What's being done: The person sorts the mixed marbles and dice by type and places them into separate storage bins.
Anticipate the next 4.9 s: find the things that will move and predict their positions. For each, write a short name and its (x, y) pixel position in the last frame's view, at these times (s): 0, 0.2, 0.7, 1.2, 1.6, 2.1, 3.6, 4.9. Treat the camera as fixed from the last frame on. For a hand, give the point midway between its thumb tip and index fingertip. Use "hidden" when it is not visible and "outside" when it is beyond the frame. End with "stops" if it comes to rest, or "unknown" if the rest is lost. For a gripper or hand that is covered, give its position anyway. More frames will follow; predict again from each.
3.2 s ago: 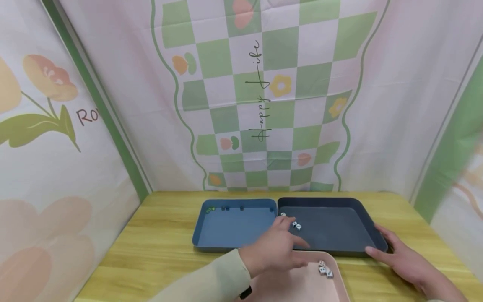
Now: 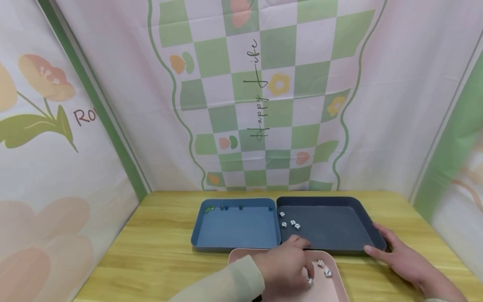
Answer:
white die: (310, 281) (311, 272) (302, 251) (291, 230) (288, 224) (295, 244) stops
left hand: (321, 282) (321, 272) (314, 254) (303, 232) (300, 227) (297, 215) (331, 259) (326, 271)

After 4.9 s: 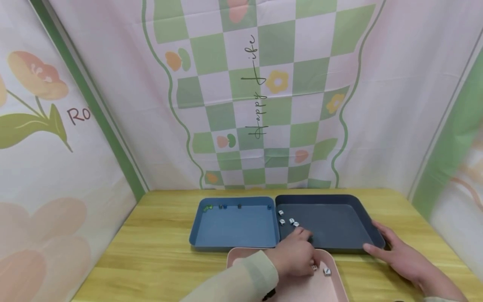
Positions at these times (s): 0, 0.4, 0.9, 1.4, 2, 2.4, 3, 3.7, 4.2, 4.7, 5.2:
white die: (315, 268) (312, 269) (312, 270) (312, 267) (303, 221) (285, 207) stops
left hand: (325, 270) (325, 273) (324, 274) (325, 271) (315, 223) (297, 206) (296, 209) (296, 205) (296, 207) (312, 220) (339, 262)

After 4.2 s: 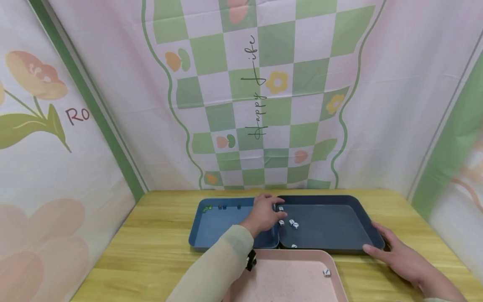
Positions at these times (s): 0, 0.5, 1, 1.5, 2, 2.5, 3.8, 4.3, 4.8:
white die: (327, 273) (327, 273) (327, 273) (328, 272) (328, 273) (329, 277) (325, 271) (317, 249) (294, 221)
left hand: (296, 208) (312, 221) (338, 263) (342, 274) (343, 277) (343, 282) (336, 272) (327, 250) (307, 223)

